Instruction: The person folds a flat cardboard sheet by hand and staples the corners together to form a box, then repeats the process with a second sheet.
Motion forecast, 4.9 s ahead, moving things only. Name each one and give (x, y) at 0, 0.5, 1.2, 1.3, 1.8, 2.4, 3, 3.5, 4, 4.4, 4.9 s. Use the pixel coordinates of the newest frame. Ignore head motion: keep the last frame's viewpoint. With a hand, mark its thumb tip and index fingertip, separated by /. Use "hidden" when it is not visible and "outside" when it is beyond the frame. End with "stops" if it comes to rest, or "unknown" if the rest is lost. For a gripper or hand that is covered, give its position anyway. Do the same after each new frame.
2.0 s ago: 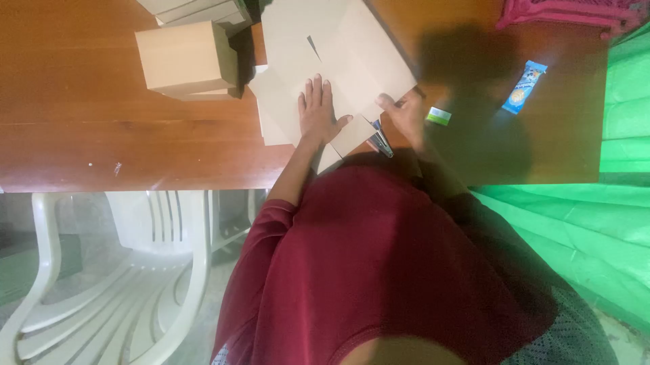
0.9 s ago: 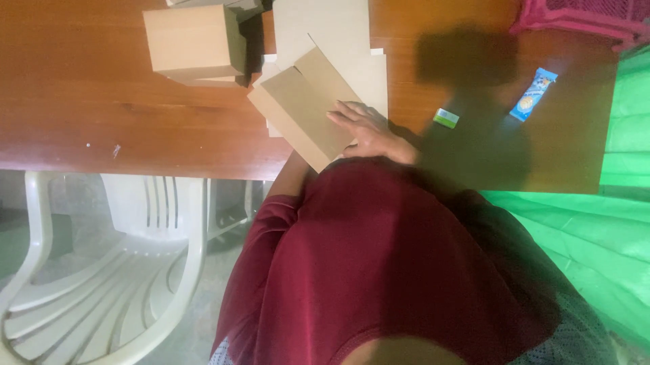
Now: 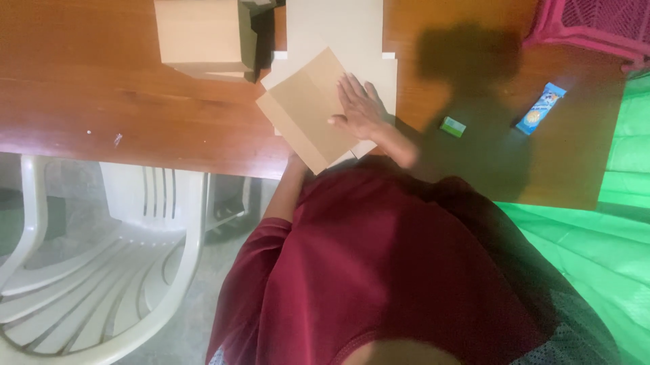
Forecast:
brown cardboard box blank: (321, 109) (347, 86) (354, 76) (354, 77) (358, 68) (355, 62) (354, 63) (357, 60) (354, 61) (361, 61) (360, 62)
left hand: (333, 138)/(317, 109) (375, 122)/(363, 86) (320, 146)/(322, 122) (330, 157)/(331, 125) (354, 144)/(351, 134) (350, 119)/(347, 121) (343, 121)/(351, 116) (324, 120)/(329, 94) (331, 111)/(323, 104) (332, 107)/(325, 104) (335, 108)/(334, 103)
right hand: (330, 121)/(341, 82) (382, 114)/(381, 104) (418, 81)/(431, 59) (419, 91)/(420, 69) (407, 107)/(397, 100) (399, 95)/(396, 90) (412, 86)/(408, 80) (384, 117)/(368, 115) (377, 119)/(366, 117) (375, 120)/(371, 115) (378, 122)/(366, 104)

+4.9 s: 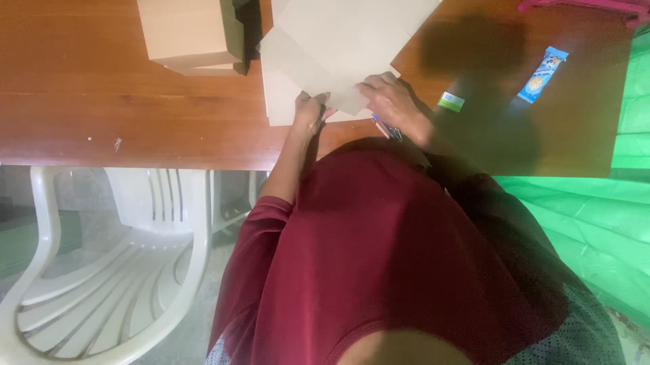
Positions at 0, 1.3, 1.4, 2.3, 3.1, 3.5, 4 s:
left hand: (328, 93)/(326, 87) (337, 102)/(340, 100) (347, 106)/(350, 108) (296, 77)/(294, 76) (317, 99)/(319, 73) (321, 98)/(320, 72) (327, 109)/(313, 101)
right hand: (371, 103)/(358, 85) (340, 94)/(348, 81) (340, 84)/(345, 76) (345, 86)/(321, 70) (346, 104)/(338, 82) (349, 96)/(344, 68) (384, 82)/(365, 65)

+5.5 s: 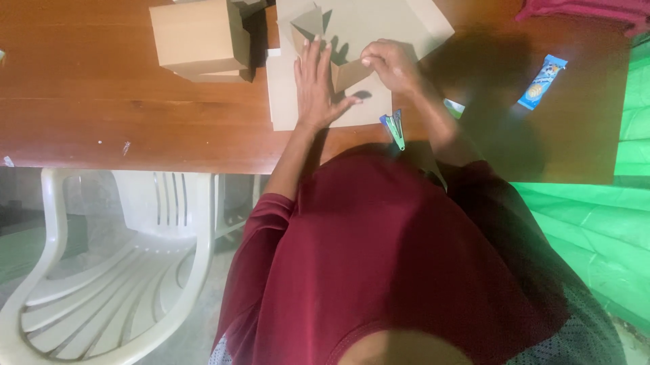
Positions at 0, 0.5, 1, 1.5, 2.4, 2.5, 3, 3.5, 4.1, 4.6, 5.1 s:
brown cardboard box blank: (368, 35) (368, 36) (376, 42) (382, 48) (382, 45) (383, 44) (383, 46) (379, 47) (382, 49) stops
small blue and green stapler: (394, 130) (394, 130) (394, 130) (394, 130) (394, 130) (394, 131) (398, 109) (362, 82) (356, 85) (353, 87) (350, 88)
left hand: (363, 99)/(327, 45) (352, 78)/(331, 46) (338, 86)/(328, 57) (352, 95)/(325, 52) (355, 94)/(334, 46) (354, 94)/(334, 47) (354, 98)/(334, 48) (351, 93)/(337, 48) (349, 95)/(341, 49) (352, 88)/(343, 50) (355, 90)/(345, 50)
right hand: (367, 60)/(364, 58) (360, 65)/(357, 65) (352, 77)/(351, 79) (363, 69)/(359, 72) (389, 85)/(405, 89) (380, 119)/(406, 107) (395, 120)/(401, 103) (351, 96)/(363, 70) (356, 93)/(353, 72) (352, 98)/(356, 80) (350, 95)/(359, 83)

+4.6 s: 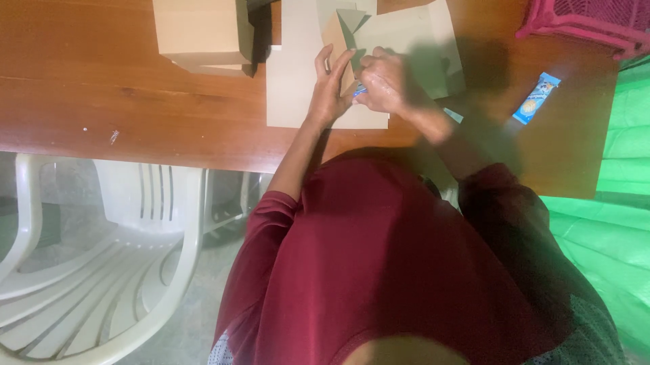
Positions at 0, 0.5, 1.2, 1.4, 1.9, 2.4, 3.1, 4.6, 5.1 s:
brown cardboard box blank: (394, 53) (394, 54) (399, 59) (398, 61) (404, 64) (409, 63) (392, 52) (362, 45) (359, 48)
small blue and green stapler: (364, 88) (361, 89) (358, 97) (357, 98) (374, 122) (366, 66) (357, 107) (392, 97) (398, 96)
left hand: (359, 89)/(353, 50) (361, 91)/(354, 50) (356, 99)/(358, 85) (353, 97)/(361, 81) (354, 120)/(322, 40) (355, 109)/(345, 63) (332, 80)/(330, 83) (362, 86)/(361, 78) (365, 88)/(366, 78)
right hand: (360, 99)/(364, 81) (357, 96)/(367, 85) (362, 98)/(365, 94) (362, 101)/(364, 97) (375, 128)/(379, 111) (356, 74)/(364, 70) (366, 106)/(355, 99) (390, 96)/(387, 92) (397, 96)/(393, 92)

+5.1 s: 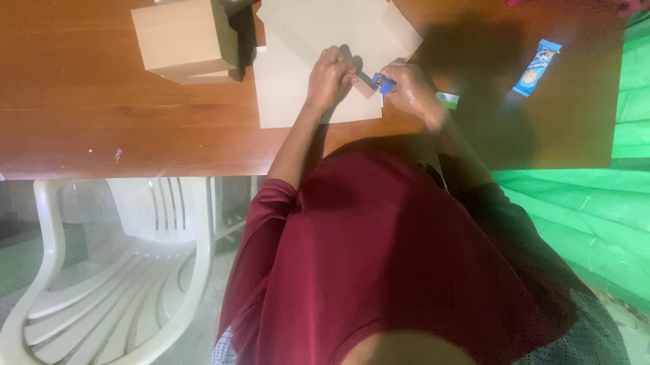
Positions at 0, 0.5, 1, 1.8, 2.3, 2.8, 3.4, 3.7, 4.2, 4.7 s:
brown cardboard box blank: (343, 39) (340, 38) (340, 41) (337, 44) (339, 43) (327, 49) (317, 53) (319, 56) (328, 55) (326, 54)
small blue and green stapler: (385, 83) (388, 83) (385, 85) hidden hidden (371, 99) (346, 33) (352, 31) (359, 35) (359, 34)
left hand: (354, 79)/(353, 69) (356, 77)/(355, 77) (360, 79)/(361, 77) (360, 80)/(361, 80) (360, 80)/(363, 79) (339, 98)/(341, 98) (294, 92)/(271, 85) (294, 91)/(277, 85) (306, 75)/(297, 73) (312, 65)/(311, 72)
right hand: (386, 84)/(381, 80) (390, 83)/(383, 76) (372, 97)/(391, 78) (371, 98)/(379, 90) (380, 93)/(384, 89) (359, 113)/(375, 108) (358, 35)/(358, 32) (360, 37)/(362, 29) (359, 45)/(362, 36) (355, 48)/(358, 45)

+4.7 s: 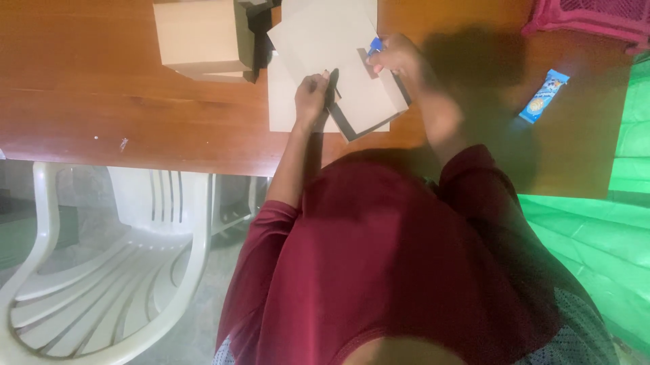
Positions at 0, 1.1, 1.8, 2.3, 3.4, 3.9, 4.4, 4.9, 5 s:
brown cardboard box blank: (341, 63) (336, 59) (353, 52) (365, 47) (356, 45) (362, 45) (362, 45) (371, 43) (373, 43)
small blue and green stapler: (376, 47) (378, 29) (423, 29) (430, 49) (422, 59) (428, 52) (382, 68) (383, 82) (384, 83)
left hand: (327, 73)/(324, 79) (412, 110)/(389, 109) (385, 122)/(382, 110) (357, 89)/(366, 76) (364, 76)/(369, 69) (365, 77)/(371, 74) (365, 79)/(373, 73) (367, 80)/(373, 77) (367, 81)/(373, 79)
right hand: (370, 60)/(373, 57) (368, 37)/(376, 30) (404, 44)/(407, 36) (409, 58)/(412, 60) (404, 67)/(407, 69) (410, 60)/(412, 48) (382, 76)/(385, 53) (392, 80)/(391, 75) (391, 81)/(392, 75)

